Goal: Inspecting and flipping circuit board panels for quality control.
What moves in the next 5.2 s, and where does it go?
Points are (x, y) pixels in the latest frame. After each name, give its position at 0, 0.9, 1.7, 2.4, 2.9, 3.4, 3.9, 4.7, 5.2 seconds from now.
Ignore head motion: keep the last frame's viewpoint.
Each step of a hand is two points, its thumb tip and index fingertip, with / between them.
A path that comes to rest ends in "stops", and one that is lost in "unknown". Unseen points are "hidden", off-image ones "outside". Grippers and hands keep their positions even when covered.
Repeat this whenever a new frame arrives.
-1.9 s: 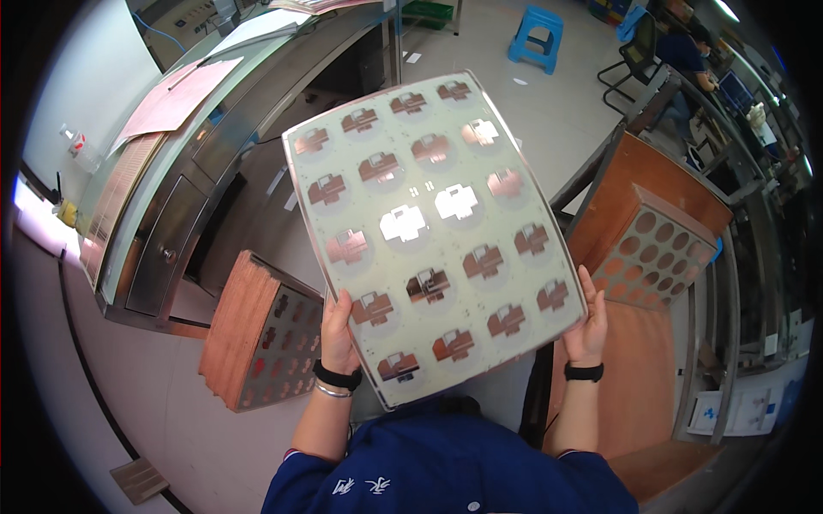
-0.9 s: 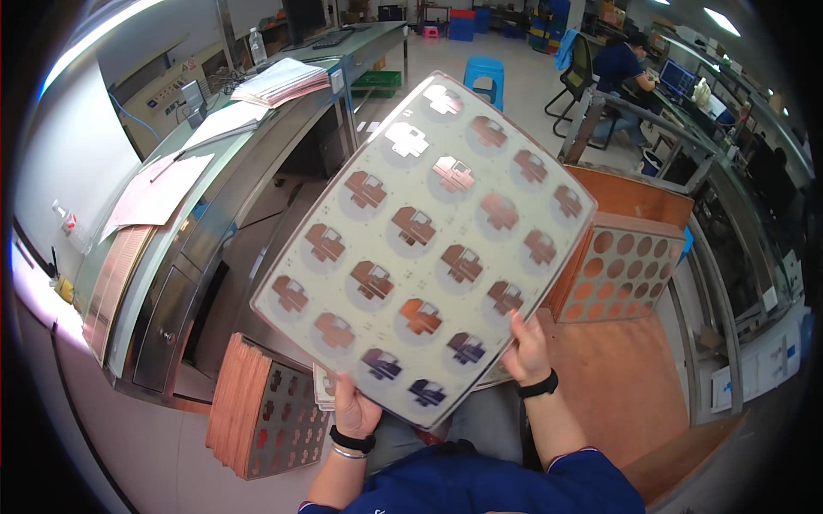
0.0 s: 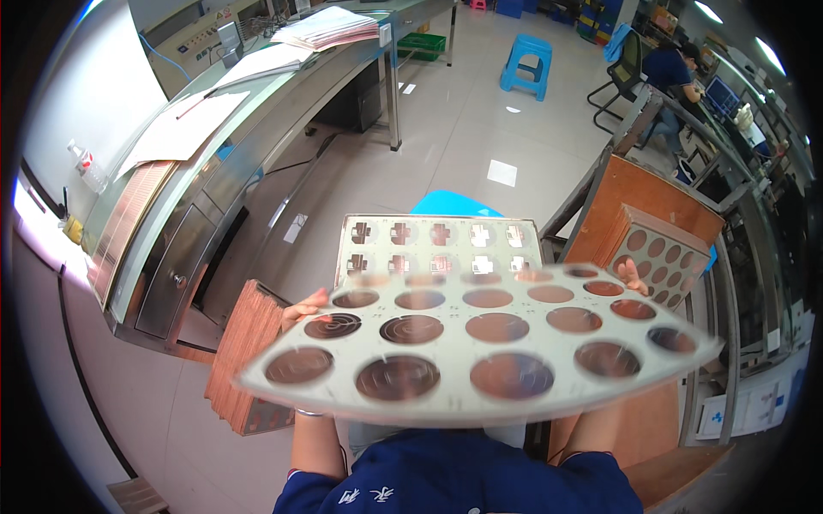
pale green circuit board panel with copper pads: (463, 328) (438, 240) (448, 263) (468, 258) (466, 207) (482, 271) (491, 259) (673, 339) (644, 336)
left hand: (324, 321)/(314, 307) (362, 324)/(379, 299) (341, 327)/(346, 306) (329, 319)/(349, 306) (320, 283)/(323, 271) (349, 283)/(357, 259) (353, 294)/(356, 272) (381, 314)/(387, 294) (359, 313)/(367, 302)
right hand: (637, 291)/(627, 287) (542, 307)/(541, 284) (571, 307)/(556, 291) (586, 282)/(567, 274) (615, 264)/(613, 241) (589, 272)/(589, 263) (612, 296)/(598, 260) (684, 391)/(694, 380) (668, 347)/(676, 345)

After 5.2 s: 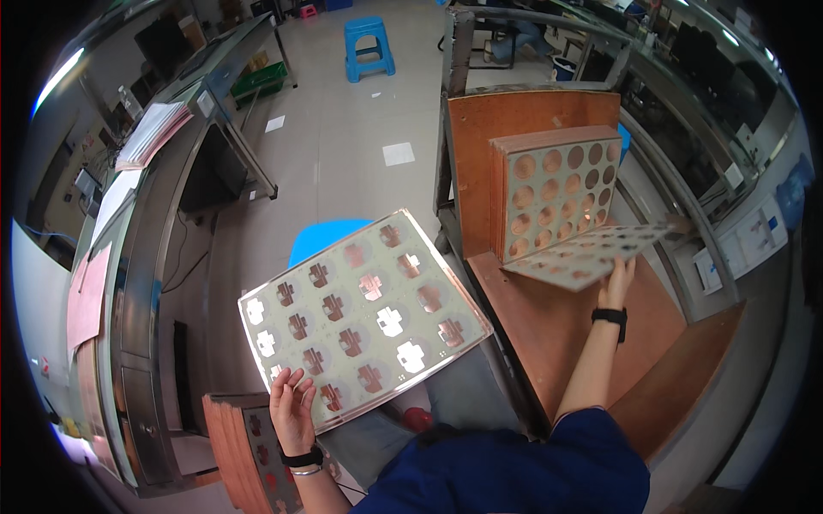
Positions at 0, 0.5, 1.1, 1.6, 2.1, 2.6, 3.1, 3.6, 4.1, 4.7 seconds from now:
pale green circuit board panel with copper pads: (585, 253) (559, 187) (552, 196) stops
pale green circuit board panel with copper pads: (361, 317) (361, 317) (361, 317) (352, 326) (339, 308) (343, 317) (322, 303) (330, 320) (353, 304) (309, 284)
left hand: (284, 386)/(287, 371) (284, 396)/(285, 383) (269, 423)/(266, 414) (284, 416)/(284, 409) (263, 430)/(258, 408) (235, 420)/(238, 396) (284, 394)/(285, 370) (270, 405)/(278, 383) (289, 411)/(293, 385) (227, 400)/(224, 393)
right hand: (617, 252)/(626, 243) (493, 212)/(524, 186) (493, 222)/(501, 200) (445, 306)/(438, 282) (464, 281)/(462, 258) (485, 277)/(466, 271) (481, 285)/(462, 272) (487, 284)/(467, 274) (464, 250)/(447, 261) (488, 230)/(475, 215)

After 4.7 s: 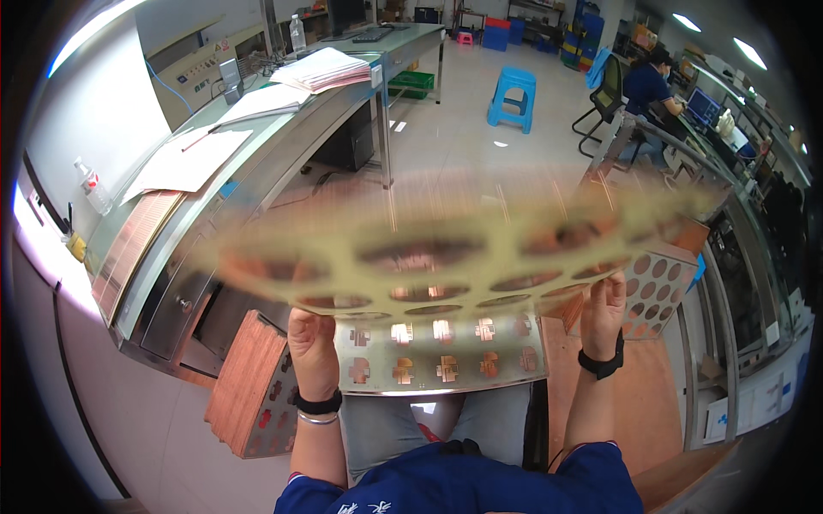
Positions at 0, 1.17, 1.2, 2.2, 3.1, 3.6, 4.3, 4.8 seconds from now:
pale green circuit board panel with copper pads: (450, 263) (461, 276) (459, 280) (448, 319) (451, 314) (450, 324) (472, 360) (439, 359)
left hand: (327, 317)/(324, 310) (367, 361)/(373, 341) (365, 362)/(370, 342) (333, 358)/(343, 350) (320, 357)/(332, 357) (310, 357)/(324, 360) (341, 352)/(336, 329) (301, 342)/(318, 319)
right hand: (602, 284)/(598, 269) (573, 325)/(566, 308) (585, 323)/(577, 309) (586, 336)/(578, 326) (595, 334)/(587, 325) (592, 338)/(584, 325) (596, 310)/(581, 297) (575, 323)/(553, 319)

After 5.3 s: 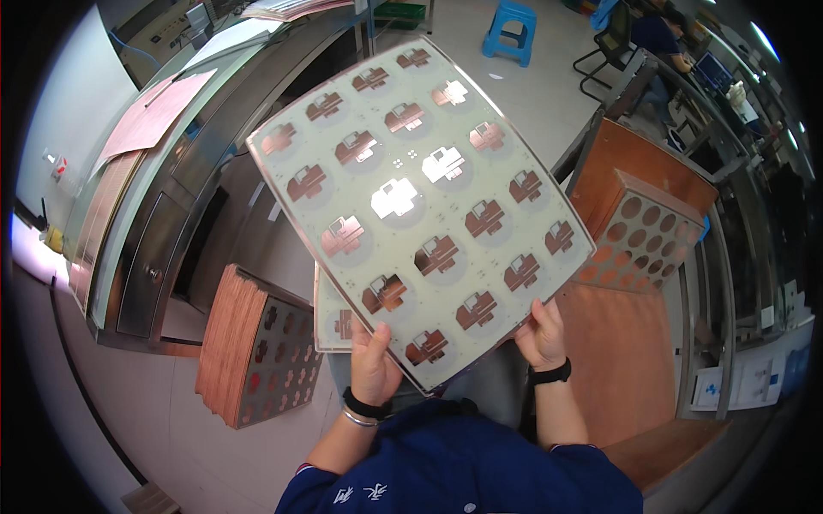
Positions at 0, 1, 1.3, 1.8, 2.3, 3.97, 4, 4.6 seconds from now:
pale green circuit board panel with copper pads: (422, 208) (439, 247) (436, 227) (454, 226) (681, 271) (636, 241) stops
pale green circuit board panel with copper pads: (334, 319) (334, 319) (334, 319) (334, 319) (334, 319) (435, 264) (436, 266) (423, 247)
left hand: (385, 326)/(373, 291) (328, 327)/(334, 300) (336, 337)/(339, 309) (337, 320)/(343, 293) (344, 307)/(346, 279) (305, 316)/(304, 307) (308, 318)/(309, 309) (296, 318)/(296, 293)
right hand: (547, 295)/(537, 271) (551, 297)/(540, 267) (553, 310)/(544, 275) (558, 307)/(554, 274) (672, 350)/(681, 334) (525, 300)/(531, 275) (524, 302)/(530, 278) (536, 294)/(539, 269)

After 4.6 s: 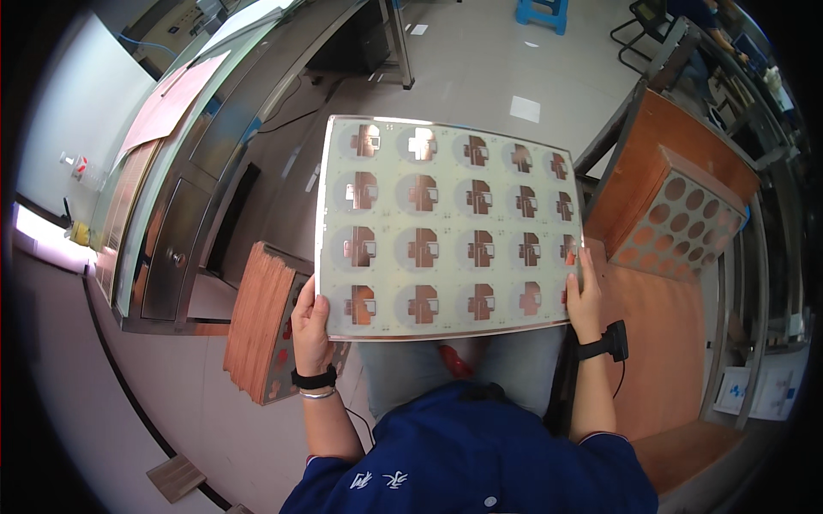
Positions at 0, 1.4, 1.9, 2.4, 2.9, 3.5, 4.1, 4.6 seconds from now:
pale green circuit board panel with copper pads: (457, 225) (457, 246) (462, 249) (470, 248) (479, 204) (470, 242) (457, 273) (465, 272)
left hand: (322, 297)/(324, 271) (371, 300)/(385, 280) (359, 303)/(373, 285) (358, 314)/(376, 291) (335, 308)/(374, 271) (345, 303)/(353, 288) (323, 307)/(329, 295) (322, 307)/(330, 296)
right hand: (575, 276)/(580, 249) (624, 265)/(601, 253) (612, 284)/(590, 273) (624, 269)/(594, 268) (608, 254)/(597, 231) (676, 280)/(668, 256) (635, 283)/(629, 263) (635, 283)/(624, 265)

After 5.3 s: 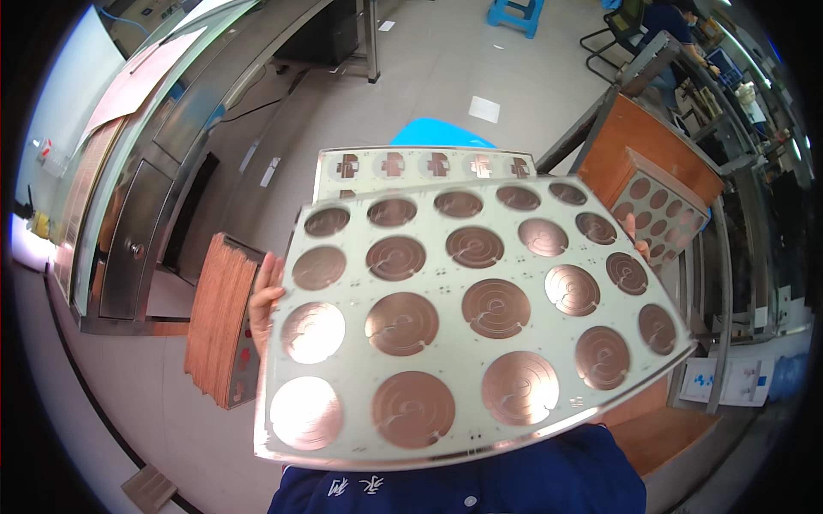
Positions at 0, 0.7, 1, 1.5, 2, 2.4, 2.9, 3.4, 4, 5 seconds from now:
pale green circuit board panel with copper pads: (476, 302) (470, 267) (460, 268) (405, 213) (427, 183) (439, 197) (436, 205) (443, 199) (462, 209) (458, 200)
left hand: (294, 304)/(282, 292) (321, 301)/(330, 272) (308, 297)/(317, 267) (287, 290)/(321, 255) (352, 307)/(352, 279) (341, 316)/(338, 276) (335, 315)/(336, 281) (310, 296)/(323, 275) (325, 304)/(337, 292) (336, 311)/(349, 296)
right hand: (649, 253)/(624, 229) (615, 266)/(581, 243) (627, 259)/(590, 233) (559, 262)/(542, 249) (607, 266)/(591, 245) (578, 296)/(565, 274) (570, 304)/(556, 286) (573, 281)/(556, 257) (574, 262)/(559, 237) (572, 269)/(559, 247)

